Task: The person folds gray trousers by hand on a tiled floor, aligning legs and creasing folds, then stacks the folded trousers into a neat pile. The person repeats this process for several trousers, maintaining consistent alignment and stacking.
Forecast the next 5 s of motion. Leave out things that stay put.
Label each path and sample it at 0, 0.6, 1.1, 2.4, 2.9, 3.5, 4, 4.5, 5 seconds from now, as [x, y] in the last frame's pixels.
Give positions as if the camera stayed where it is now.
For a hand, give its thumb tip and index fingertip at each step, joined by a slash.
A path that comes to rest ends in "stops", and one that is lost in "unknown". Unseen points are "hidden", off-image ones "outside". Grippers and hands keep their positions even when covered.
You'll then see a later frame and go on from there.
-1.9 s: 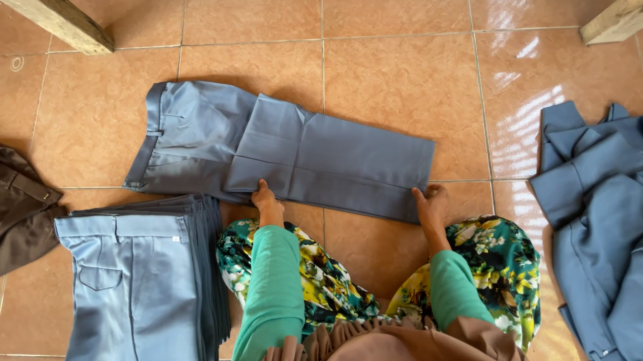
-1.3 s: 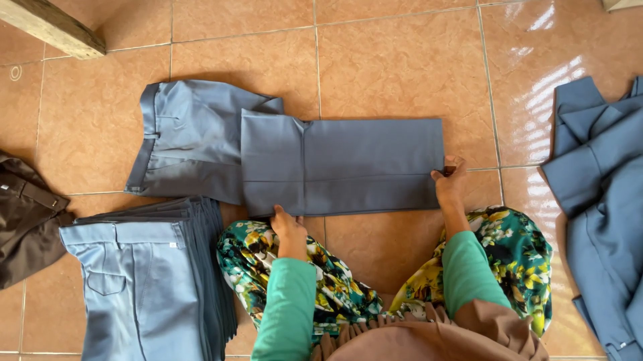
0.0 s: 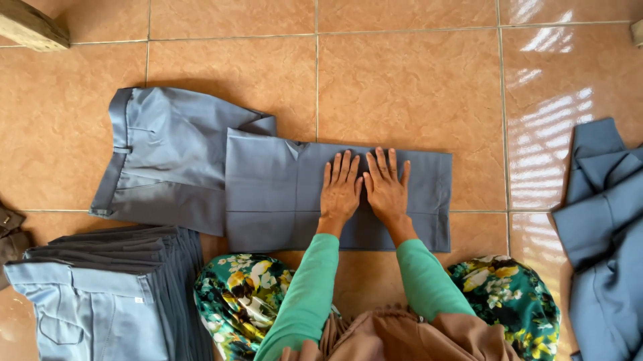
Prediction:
gray trousers: [273, 183] [273, 183] [273, 183] [385, 196] [308, 171] stops
left hand: [362, 178]/[357, 156] [335, 176]/[324, 153] [319, 199]/[308, 179] [485, 224]/[471, 199] [313, 173]/[335, 178] [343, 193]/[329, 168] [356, 192]/[343, 171] [361, 157]/[355, 136] [343, 195]/[334, 173]
right hand: [365, 173]/[369, 153] [369, 172]/[375, 150] [417, 194]/[421, 178] [621, 219]/[623, 179] [355, 202]/[369, 163] [412, 187]/[409, 176] [437, 183]/[457, 170] [431, 156]/[444, 136] [404, 196]/[413, 175]

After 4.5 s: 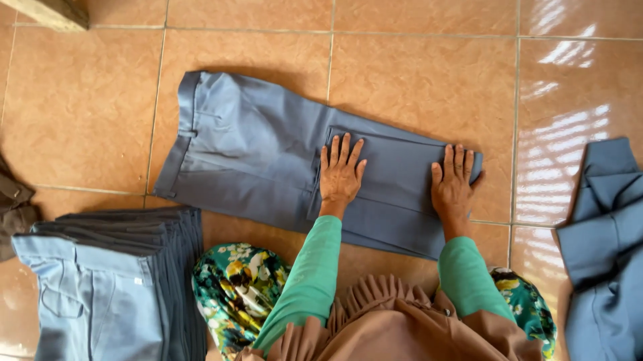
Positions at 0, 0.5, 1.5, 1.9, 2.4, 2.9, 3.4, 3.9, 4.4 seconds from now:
gray trousers: [313, 165] [313, 165] [341, 172] [341, 170] [386, 200] [391, 196] [375, 193] [378, 194] [368, 198]
left hand: [366, 161]/[361, 139] [345, 197]/[337, 175] [361, 193]/[357, 169] [340, 209]/[345, 189] [372, 219]/[380, 194] [402, 218]/[407, 206] [321, 199]/[316, 193] [310, 227]/[300, 213] [329, 222]/[320, 202]
right hand: [435, 165]/[450, 146] [405, 204]/[416, 183] [463, 212]/[478, 200] [473, 213]/[506, 206] [537, 249]/[542, 221] [422, 214]/[442, 183] [396, 211]/[406, 194] [422, 224]/[427, 207] [342, 244]/[341, 225]

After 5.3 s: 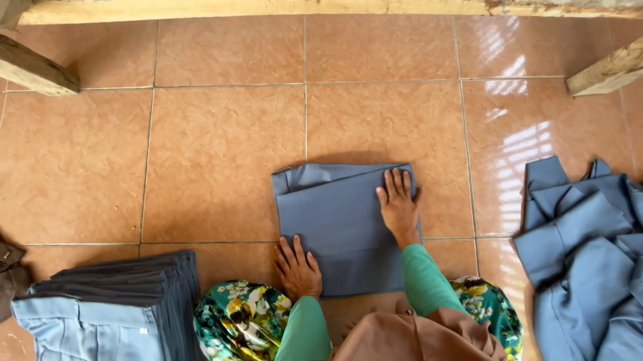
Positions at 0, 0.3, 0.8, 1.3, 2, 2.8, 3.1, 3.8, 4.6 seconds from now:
gray trousers: [347, 229] [347, 229] [347, 229] [350, 230] [300, 264] [355, 216] [356, 231] [340, 217] [340, 217]
left hand: [307, 252]/[295, 236] [306, 253]/[293, 237] [308, 249]/[294, 233] [310, 247]/[270, 245] [301, 284]/[291, 273] [300, 238]/[291, 247] [299, 272]/[266, 266] [345, 250]/[325, 227] [358, 223]/[344, 198]
right hand: [379, 190]/[388, 171] [335, 216]/[334, 194] [368, 230]/[369, 209] [375, 294]/[383, 256] [369, 278]/[373, 257] [397, 275]/[398, 258] [402, 282]/[412, 263] [396, 209]/[405, 197] [364, 202]/[373, 182]

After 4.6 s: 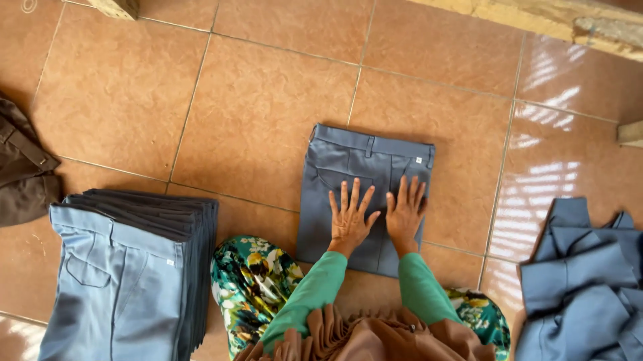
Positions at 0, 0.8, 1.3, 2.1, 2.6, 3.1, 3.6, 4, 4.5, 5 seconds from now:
gray trousers: [366, 199] [366, 199] [373, 204] [248, 227] [127, 312] [143, 304] [130, 307] stops
left hand: [379, 212]/[373, 186] [322, 198]/[297, 184] [334, 198]/[318, 197] [206, 195]/[192, 183] [88, 305]/[80, 297] [102, 312]/[85, 307] [143, 273]/[111, 261] [162, 269]/[131, 258] [245, 244]/[226, 224] [336, 235]/[326, 213]
right hand: [389, 194]/[404, 177] [407, 200]/[412, 183] [406, 221]/[423, 215] [302, 237]/[315, 209] outside/[191, 324] [184, 350]/[196, 315] [150, 262]/[133, 245] [164, 260]/[152, 238] [257, 233]/[261, 209] [354, 236]/[368, 216]

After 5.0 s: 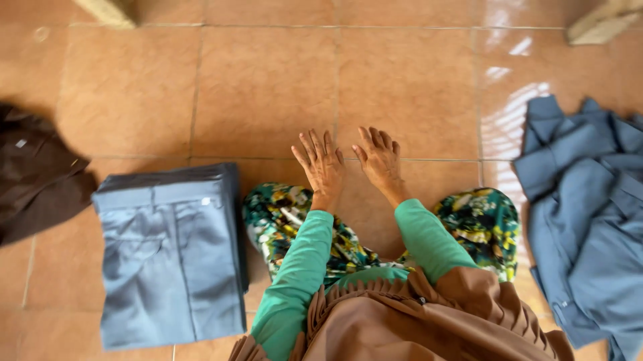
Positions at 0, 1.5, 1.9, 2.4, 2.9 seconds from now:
gray trousers: [601, 251] outside outside [628, 199] [640, 200]
left hand: [337, 150]/[324, 132] [578, 224]/[561, 215] [506, 149]/[488, 143] [551, 169]/[547, 163] [551, 168]/[539, 167]
right hand: [353, 146]/[361, 127] [611, 260]/outside [549, 204]/[560, 189] outside [553, 175]/[560, 173]

